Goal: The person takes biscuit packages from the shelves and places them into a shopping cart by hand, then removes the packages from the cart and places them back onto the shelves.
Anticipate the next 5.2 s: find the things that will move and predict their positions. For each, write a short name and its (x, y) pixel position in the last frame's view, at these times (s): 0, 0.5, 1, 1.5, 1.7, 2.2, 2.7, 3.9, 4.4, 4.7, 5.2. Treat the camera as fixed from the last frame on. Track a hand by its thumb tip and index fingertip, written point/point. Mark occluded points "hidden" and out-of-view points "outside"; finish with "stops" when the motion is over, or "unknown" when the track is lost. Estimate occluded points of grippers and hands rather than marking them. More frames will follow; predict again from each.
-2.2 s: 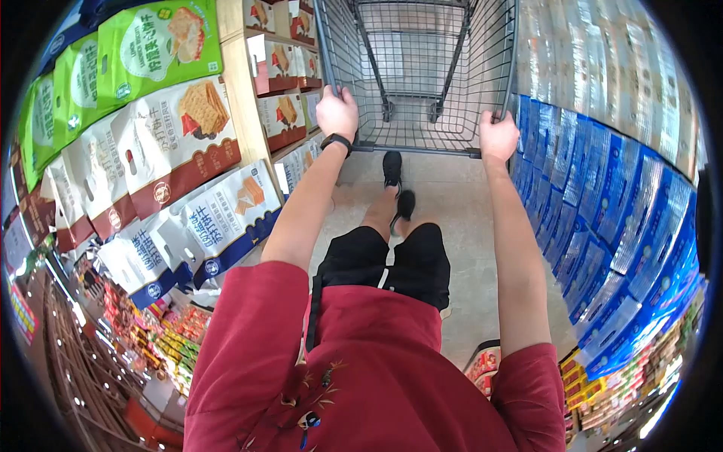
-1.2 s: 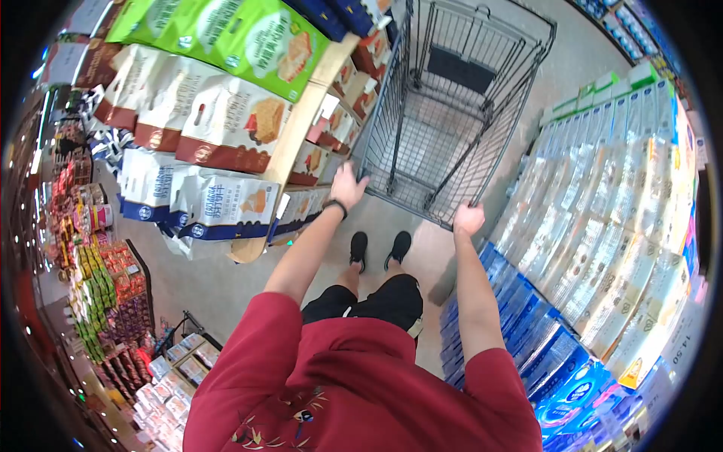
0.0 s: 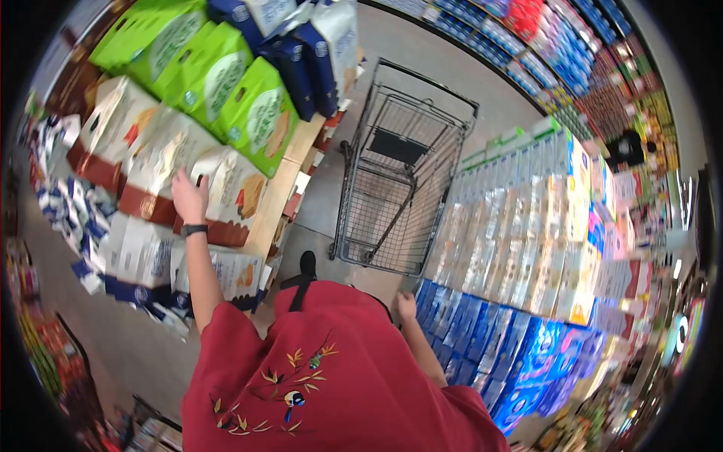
gray wire shopping cart: (398, 172) (398, 172) (398, 172) (403, 183) (409, 185) (495, 208) (495, 208) (495, 208) (425, 168) (412, 173) (404, 159)
cream and brown soda cracker bag: (232, 194) (235, 198) (235, 199) (248, 212) (285, 222) (419, 253) (419, 217) (410, 240) (417, 221) (397, 200) (379, 191)
left hand: (203, 178)/(184, 167) (206, 182)/(192, 176) (225, 201)/(215, 201) (244, 200)/(227, 209) (295, 216)/(276, 223) (502, 262)/(490, 272) (414, 213)/(396, 188) (393, 241)/(389, 245) (358, 229)/(346, 216) (352, 228)/(345, 217) (359, 219)/(351, 209)
right hand: (397, 293)/(401, 293) (403, 310)/(409, 313) (404, 282)/(411, 284) (410, 273)/(409, 276) (418, 275)/(432, 278) (459, 280)/(469, 250) (473, 266)/(466, 252) (457, 261)/(456, 244) (439, 230)/(445, 220) (411, 201)/(420, 195) (395, 191)/(399, 188)

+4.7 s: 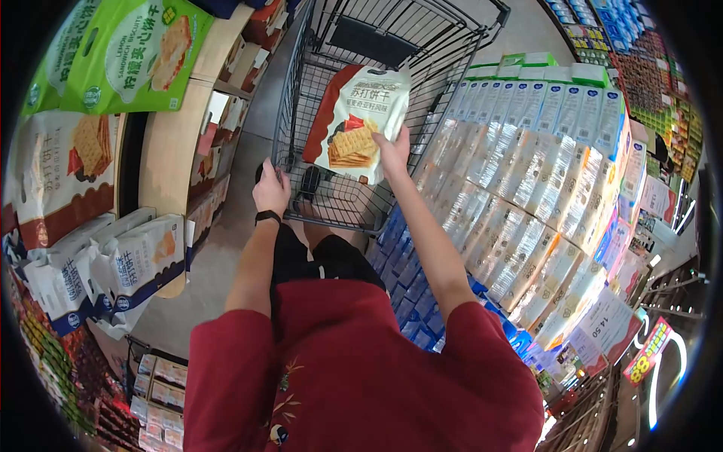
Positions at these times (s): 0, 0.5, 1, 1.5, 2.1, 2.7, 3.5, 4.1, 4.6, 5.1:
gray wire shopping cart: (367, 107) (361, 77) (354, 76) (378, 67) (359, 74) (345, 78) (417, 13) stops
cream and brown soda cracker bag: (357, 124) (333, 91) (333, 89) (325, 109) stops
green lemon biscuit bag: (141, 54) (141, 54) (141, 54) (141, 54) (120, 53) (135, 45) (148, 158) (341, 260) (384, 244) (400, 232)
left hand: (282, 174)/(270, 159) (292, 160)/(281, 145) (292, 154)/(282, 140) (287, 159)/(275, 141) (112, 109)/(86, 125) (127, 98)/(114, 98) (131, 232)/(128, 202) (238, 289)/(247, 252) (301, 319)/(297, 278) (323, 316)/(323, 274)
right hand: (375, 135)/(391, 123) (360, 106)/(367, 100) (364, 114)/(369, 115) (332, 198)/(333, 194) (328, 221)/(337, 207) (315, 229)/(327, 215) (327, 222)/(331, 210) (428, 323)/(413, 269) (444, 292)/(429, 264) (463, 283)/(444, 254)

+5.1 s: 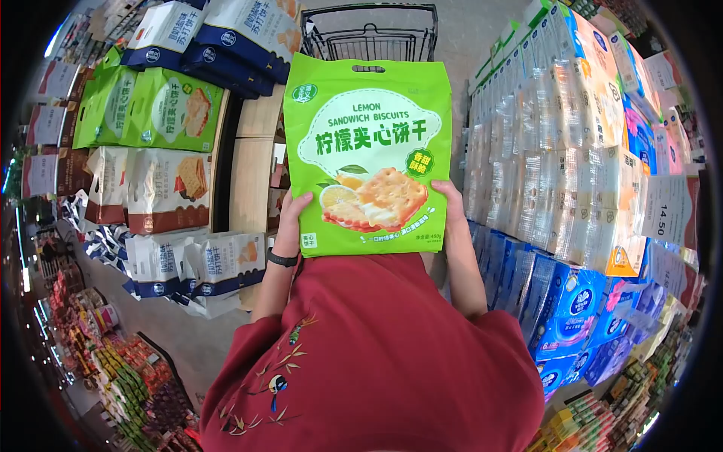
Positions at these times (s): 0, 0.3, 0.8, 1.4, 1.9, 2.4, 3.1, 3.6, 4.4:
gray wire shopping cart: (368, 43) (368, 43) (368, 43) (368, 43) (369, 111) (374, 117) (369, 102) stops
green lemon biscuit bag: (367, 156) (361, 156) (357, 157) (383, 187) (389, 148) (377, 149) (383, 146) stops
left hand: (309, 195)/(316, 180) (303, 196)/(309, 182) (298, 197)/(306, 184) (329, 201)/(338, 203) (328, 201)/(321, 202) (337, 214)/(317, 199) (336, 201)/(321, 188) (224, 186)/(218, 183) (153, 136)/(146, 150)
right hand: (434, 183)/(415, 169) (426, 179)/(409, 164) (419, 178)/(404, 162) (410, 178)/(409, 170) (387, 137)/(397, 127) (383, 142)/(386, 133) (377, 186)/(375, 188) (379, 208)/(381, 203) (367, 211)/(371, 211)

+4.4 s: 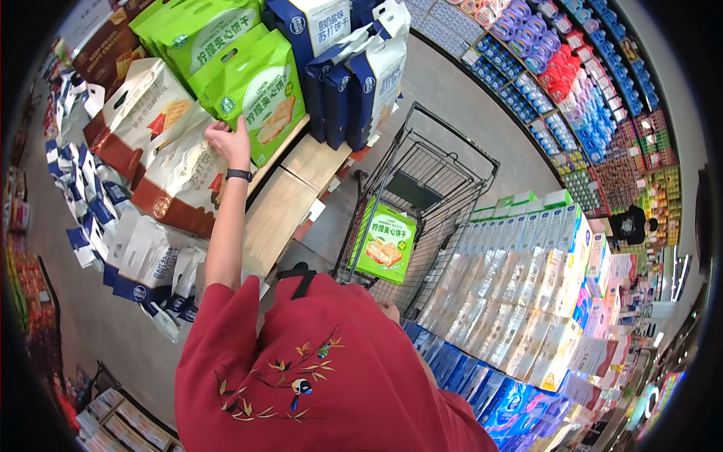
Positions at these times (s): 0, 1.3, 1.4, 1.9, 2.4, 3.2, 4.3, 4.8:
gray wire shopping cart: (412, 212) (416, 218) (415, 219) (441, 230) stops
green lemon biscuit bag: (260, 99) (262, 140) (263, 156) (360, 229) (395, 264) (406, 270) (392, 280) (398, 279)
left hand: (243, 116)/(219, 121) (256, 169)/(241, 164) (253, 190)/(242, 181) (314, 255)/(325, 245) (366, 307)/(363, 290) (386, 311)/(379, 298) (448, 328)/(458, 294) (439, 328)/(446, 296)
right hand: (379, 304)/(379, 303) (380, 309)/(380, 306) (381, 308)/(382, 306) (453, 281)/(428, 263) (448, 322)/(445, 294) (456, 320)/(452, 294) (440, 325)/(434, 300) (441, 325)/(437, 300)

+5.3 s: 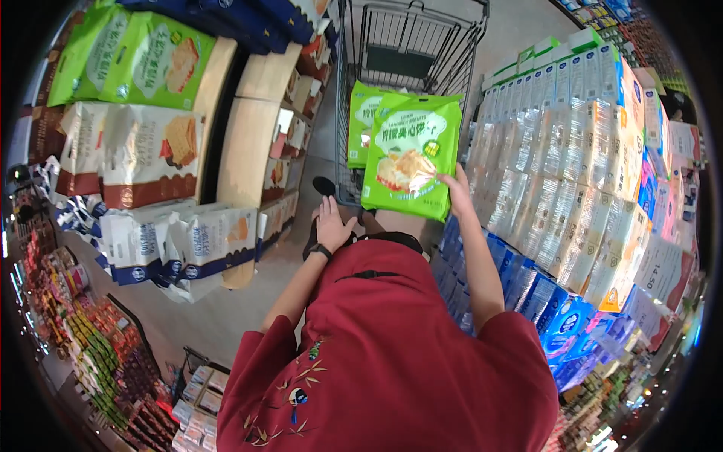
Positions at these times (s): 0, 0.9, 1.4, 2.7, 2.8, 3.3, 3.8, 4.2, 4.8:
gray wire shopping cart: (404, 96) (404, 96) (404, 96) (372, 87) (373, 88) (400, 61) stops
green lemon biscuit bag: (411, 155) (387, 125) stops
cream and brown soda cracker bag: (152, 156) (152, 156) (152, 156) (162, 152) (162, 149) (175, 130) (278, 135) (289, 141) (292, 141)
left hand: (354, 218)/(329, 196) (363, 218)/(335, 190) (361, 213)/(336, 189) (119, 149)/(114, 149) (119, 145)/(113, 145) (106, 148)/(102, 141) (126, 157)/(112, 143) (135, 104)/(129, 69) (236, 201)/(236, 188)
right hand: (440, 176)/(442, 162) (418, 136)/(421, 127) (395, 205)/(398, 200) (389, 205)/(391, 201) (389, 205)/(391, 202) (379, 191)/(390, 184) (337, 179)/(348, 123) (341, 187)/(347, 159) (321, 181)/(333, 153)

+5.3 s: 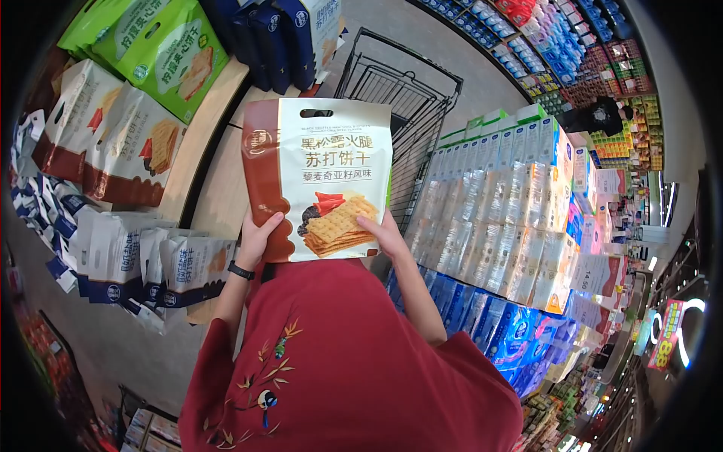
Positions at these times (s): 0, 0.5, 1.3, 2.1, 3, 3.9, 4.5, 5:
gray wire shopping cart: (398, 119) (398, 119) (403, 138) (390, 137) (375, 135) (387, 131) (412, 143) (412, 143)
cream and brown soda cracker bag: (319, 181) (368, 206) (364, 175) (367, 168) stops
cream and brown soda cracker bag: (133, 147) (133, 147) (133, 147) (133, 147) (133, 147) (143, 149) (305, 125) (447, 190)
left hand: (281, 215)/(276, 201) (337, 214)/(337, 209) (342, 221)/(327, 204) (335, 220)/(317, 226) (134, 110)/(109, 113) (127, 117)/(121, 129) (381, 77)/(322, 111) (547, 162)/(517, 171)
right hand: (357, 218)/(362, 197) (397, 231)/(396, 221) (389, 193)/(389, 186) (378, 233)/(387, 219) (364, 242)/(369, 233) (362, 237)/(366, 228) (370, 212)/(368, 202) (421, 253)/(410, 218)

